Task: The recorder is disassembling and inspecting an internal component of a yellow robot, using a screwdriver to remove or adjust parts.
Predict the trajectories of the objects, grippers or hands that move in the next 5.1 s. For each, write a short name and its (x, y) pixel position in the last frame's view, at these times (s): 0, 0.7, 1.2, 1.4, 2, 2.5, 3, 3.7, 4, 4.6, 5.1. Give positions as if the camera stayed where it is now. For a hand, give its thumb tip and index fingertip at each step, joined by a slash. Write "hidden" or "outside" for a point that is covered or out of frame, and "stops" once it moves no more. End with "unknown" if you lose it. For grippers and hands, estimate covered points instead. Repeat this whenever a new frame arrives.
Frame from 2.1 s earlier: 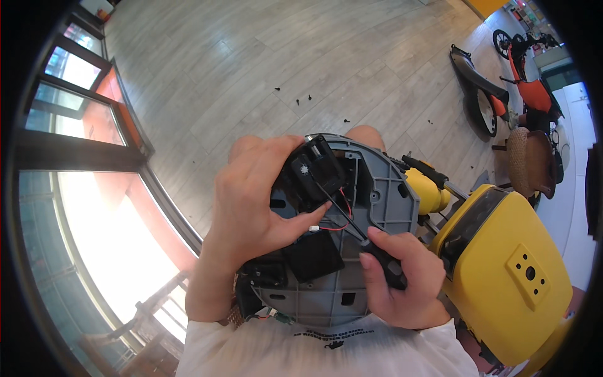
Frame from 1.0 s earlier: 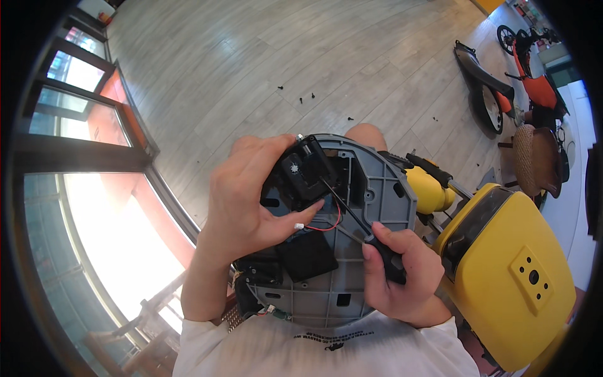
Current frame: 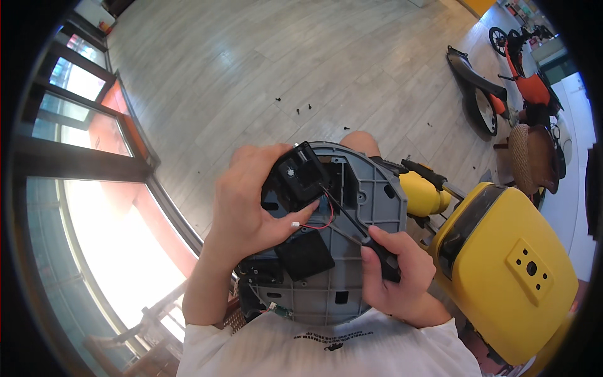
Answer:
black and grey screwdriver: (367, 239) (359, 230) (353, 219) (354, 220) (360, 231) (361, 226) (412, 245) (367, 227) (366, 228) (368, 231) (349, 225)
right hand: (362, 246)/(371, 227) (353, 240)/(366, 217) (350, 232)/(361, 208) (350, 231)/(361, 210) (360, 240)/(364, 219) (356, 251)/(385, 215) (408, 264)/(424, 243) (365, 246)/(375, 222) (363, 248)/(374, 224) (365, 252)/(377, 228) (352, 248)/(365, 231)

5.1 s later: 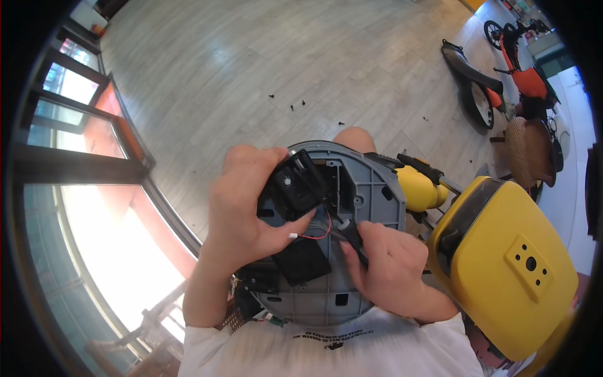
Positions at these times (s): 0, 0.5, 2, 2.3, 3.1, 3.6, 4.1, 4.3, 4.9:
black and grey screwdriver: (344, 224) (362, 230) (364, 256) (366, 254) (373, 252) (375, 244) (362, 241) stops
black motor module with white gear and red wire: (296, 185) (296, 178) (272, 182) (269, 180) (279, 186) (280, 185) (281, 187) stops
left hand: (302, 204)/(285, 154) (295, 200)/(282, 153) (293, 216)/(260, 155) (299, 218)/(258, 153) (288, 213)/(270, 149) (288, 213)/(269, 152) (289, 215)/(268, 150) (289, 216)/(270, 151) (296, 222)/(272, 157)
right hand: (348, 247)/(361, 230) (365, 250)/(374, 237) (363, 269)/(372, 255) (365, 266)/(374, 252) (369, 267)/(377, 245) (371, 260)/(378, 232) (360, 258)/(371, 231) (361, 256)/(373, 231) (364, 258)/(375, 238)

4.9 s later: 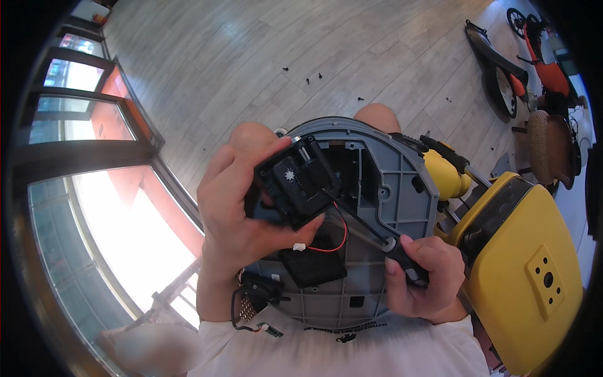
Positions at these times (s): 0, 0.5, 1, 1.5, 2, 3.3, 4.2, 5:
black and grey screwdriver: (388, 243) (386, 241) (384, 242) (386, 239) (383, 236) (406, 254) (374, 303) (396, 299)
black motor module with white gear and red wire: (299, 180) (298, 177) (297, 178) (299, 176) (299, 175) (312, 168) (337, 158) (337, 158)
small green circuit board with cable and black sensor: (272, 331) (272, 331) (272, 331) (272, 331) (272, 331) (272, 331) (272, 331) (313, 295)
left hand: (311, 218)/(284, 142) (312, 211)/(286, 140) (306, 207)/(282, 144) (304, 205)/(286, 139) (309, 203)/(282, 150) (320, 217)/(289, 135) (201, 213)/(187, 177) (313, 300)/(291, 287)
right hand: (385, 260)/(401, 242) (382, 257)/(399, 237) (383, 257)/(398, 238) (383, 255)/(399, 235) (382, 250)/(397, 233) (391, 265)/(411, 248) (371, 309)/(377, 302) (387, 307)/(401, 295)

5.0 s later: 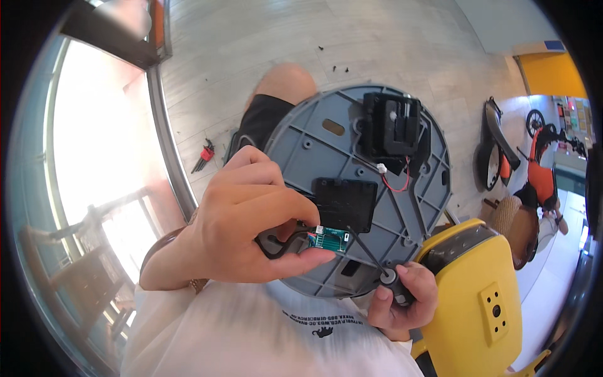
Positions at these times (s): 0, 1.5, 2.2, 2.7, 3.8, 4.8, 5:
black and grey screwdriver: (387, 275) (374, 289) (380, 286) (375, 287) (374, 294) stops
right hand: (372, 284)/(397, 271) (367, 302)/(388, 289) (370, 299)/(389, 287) (367, 299)/(387, 286) (368, 305)/(384, 293) stops

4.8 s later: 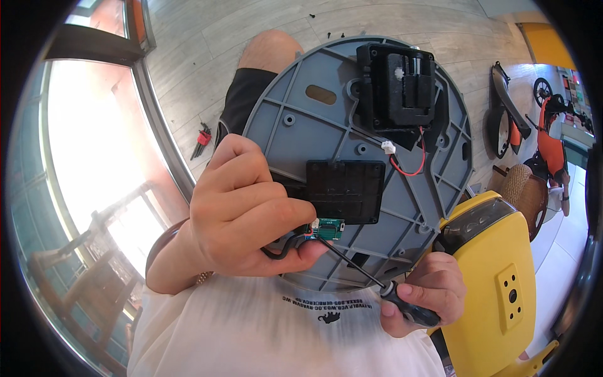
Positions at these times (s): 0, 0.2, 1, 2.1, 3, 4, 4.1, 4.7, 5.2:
black and grey screwdriver: (385, 288) (385, 288) (390, 286) (398, 286) (432, 272) (435, 179) (437, 188) (443, 184) (441, 183)
small green circuit board with cable and black sensor: (327, 228) (327, 227) (328, 227) (323, 227) (308, 232) (280, 109) (286, 110) (309, 126) (316, 148)
left hand: (318, 237)/(303, 217) (313, 234)/(303, 215) (316, 238)/(303, 215) (306, 231)/(294, 216) (308, 242)/(291, 215) (302, 142)/(262, 75) (304, 143)/(272, 82) (315, 146)/(287, 99) (309, 164)/(292, 124)
right hand: (380, 298)/(396, 288) (381, 299)/(395, 288) (382, 297)/(399, 286) (392, 299)/(410, 286) (415, 292)/(438, 268) (432, 210)/(450, 188) (433, 213)/(450, 194) (443, 212)/(458, 198) (438, 208)/(463, 197)

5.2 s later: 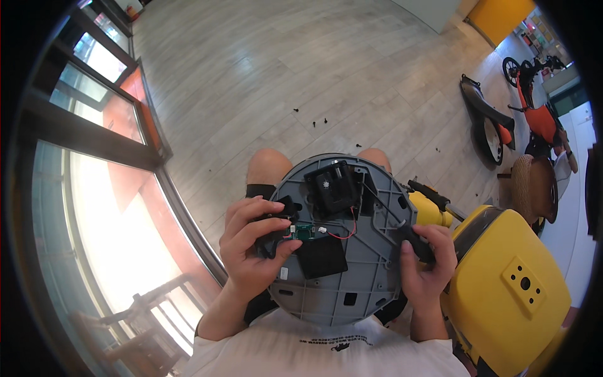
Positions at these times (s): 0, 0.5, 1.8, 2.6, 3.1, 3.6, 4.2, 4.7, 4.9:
black and grey screwdriver: (401, 226) (428, 219) (349, 165) (357, 169) (353, 169) (353, 167) (356, 182) (366, 188) (359, 190)
small green circuit board with cable and black sensor: (301, 231) (292, 216) (313, 164) (320, 161) (319, 169) (318, 176) (318, 180) (325, 176) (323, 177)
left hand: (301, 241)/(283, 220) (290, 223)/(274, 210) (303, 187)/(292, 163) (297, 181)/(300, 160) (294, 187)/(301, 168) (298, 192)/(296, 183) (301, 204)/(304, 187) (299, 204)/(315, 180) (297, 204)/(315, 180)
right hand: (407, 244)/(420, 229) (412, 226)/(422, 213) (328, 162)/(327, 151) (334, 161)/(338, 153) (341, 170)/(337, 160) (338, 173)/(334, 162) (345, 183)/(327, 172) (356, 179)/(339, 169) (352, 181)/(337, 173)

